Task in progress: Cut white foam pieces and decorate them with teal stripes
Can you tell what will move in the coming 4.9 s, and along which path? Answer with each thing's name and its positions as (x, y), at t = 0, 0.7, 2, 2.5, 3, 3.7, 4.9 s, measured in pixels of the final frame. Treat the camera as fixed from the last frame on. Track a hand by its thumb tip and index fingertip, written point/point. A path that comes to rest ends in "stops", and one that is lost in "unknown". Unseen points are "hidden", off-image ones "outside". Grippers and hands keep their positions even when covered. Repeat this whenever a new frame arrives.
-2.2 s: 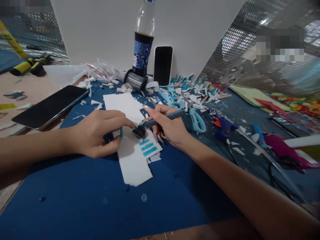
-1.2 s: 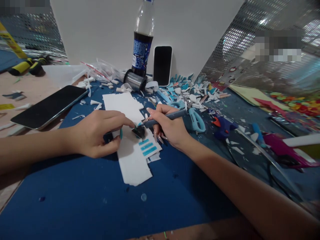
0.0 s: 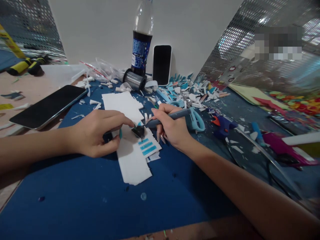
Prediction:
gray marker with teal tip: (167, 118) (170, 118) (165, 119) (161, 122) (161, 123) (159, 125) (167, 120)
left hand: (118, 133)/(135, 129) (118, 133)/(135, 129) (117, 137)/(133, 134) (118, 140)/(131, 139) (119, 145)/(132, 141) (123, 149)/(136, 142) (122, 147)/(133, 140)
right hand: (151, 109)/(163, 123) (153, 107)/(162, 123) (148, 109)/(160, 126) (143, 112)/(156, 129) (143, 112)/(156, 130) (139, 116)/(151, 131) (148, 106)/(159, 126)

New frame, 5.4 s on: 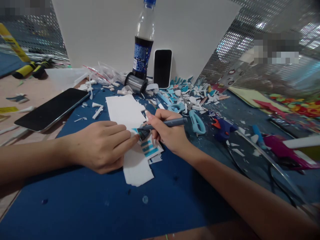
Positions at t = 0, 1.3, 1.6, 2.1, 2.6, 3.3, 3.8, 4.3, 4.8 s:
gray marker with teal tip: (164, 125) (165, 124) (168, 124) (169, 125) (177, 117) (161, 127) (149, 157) (162, 148) (199, 111)
small dark triangular template: (143, 134) (144, 134) (144, 133) (144, 134) (143, 133) hidden hidden hidden (152, 137)
left hand: (125, 149)/(138, 142) (125, 149)/(138, 143) (125, 149)/(138, 143) (125, 149)/(138, 142) (124, 124)/(134, 113) (130, 125)/(139, 110) (100, 138)/(114, 125) (123, 137)/(139, 128) (136, 144)/(145, 108)
right hand: (145, 113)/(156, 131) (147, 113)/(157, 131) (151, 112)/(162, 131) (154, 112)/(165, 131) (159, 104)/(168, 122) (150, 112)/(150, 127) (133, 151)/(141, 177) (146, 130)/(140, 155) (190, 91)/(180, 116)

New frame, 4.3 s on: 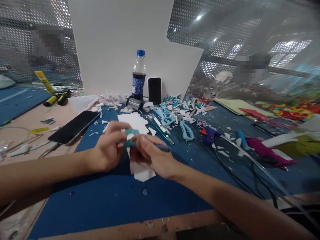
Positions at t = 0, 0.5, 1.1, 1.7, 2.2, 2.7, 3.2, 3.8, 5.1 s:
white foam sheet with teal stripes: (137, 133) (137, 133) (137, 133) (137, 133) (137, 133) (137, 133) (139, 146) (137, 148) (132, 144)
gray marker with teal tip: (151, 146) (177, 121) (179, 120) (172, 124) (158, 130) (166, 119) hidden hidden hidden
small dark triangular template: hidden (146, 142) (116, 122) (112, 118) (109, 115) stops
green craft knife: (162, 131) (162, 131) (162, 131) (162, 131) (162, 131) (162, 131) (162, 131) (154, 127) (163, 124)
left hand: (126, 142)/(136, 133) (136, 149)/(141, 122) (126, 126)/(123, 114) (113, 116)/(106, 105) (137, 163)/(141, 143) (136, 162)/(140, 143) (136, 175)/(143, 139) (136, 178)/(143, 147) (136, 162)/(132, 125)
right hand: (140, 133)/(138, 152) (168, 109)/(166, 126) (169, 109)/(167, 124) (161, 116)/(164, 131) (150, 135)/(150, 132) (161, 118)/(157, 118) (155, 124)/(154, 121) (153, 129)/(159, 126) (158, 115)/(160, 115)

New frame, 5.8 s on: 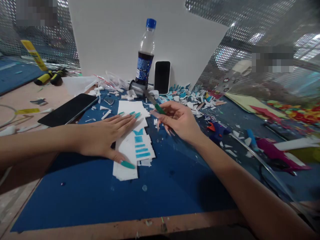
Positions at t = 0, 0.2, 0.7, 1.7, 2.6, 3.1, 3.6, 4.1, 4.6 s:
white foam sheet with teal stripes: (130, 139) (124, 146) stops
green craft knife: (158, 108) (154, 122) (149, 128) (141, 140) (141, 141) (142, 142) (143, 143) (147, 141) (144, 140)
left hand: (124, 159)/(138, 120) (114, 165)/(135, 125) (125, 125)/(140, 118) (127, 127)/(140, 118) (129, 131)/(142, 117) (131, 132)/(143, 121) unknown
right hand: (155, 116)/(157, 111) (150, 125)/(151, 128) (155, 129)/(141, 124) (157, 134)/(139, 138) (159, 134)/(135, 136) (159, 136)/(135, 138) (159, 135)/(137, 140) (164, 133)/(142, 139) (161, 131)/(141, 137)

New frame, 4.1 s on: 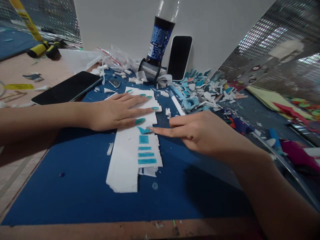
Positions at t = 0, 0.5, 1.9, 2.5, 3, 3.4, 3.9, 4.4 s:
green craft knife: (161, 134) (160, 133) (156, 136) (162, 134) (166, 134) (163, 128) (153, 134) (154, 135)
right hand: (181, 125)/(152, 130) (180, 124)/(153, 128) (180, 131)/(146, 131) (189, 127)/(154, 129) (194, 125)/(159, 131) (184, 123)/(158, 126) (175, 127)/(144, 130) (177, 128)/(143, 129)

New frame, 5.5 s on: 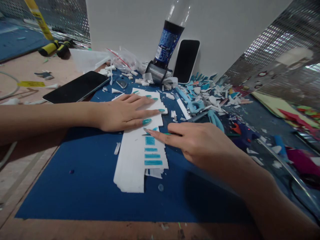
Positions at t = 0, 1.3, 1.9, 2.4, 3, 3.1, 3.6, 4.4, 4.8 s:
green craft knife: (162, 137) (172, 129) (168, 128) (167, 131) (167, 131) (167, 131) (168, 129) (165, 131) (165, 131)
right hand: (186, 135)/(150, 131) (194, 126)/(166, 128) (177, 129)/(174, 133) (174, 132)/(175, 139) stops

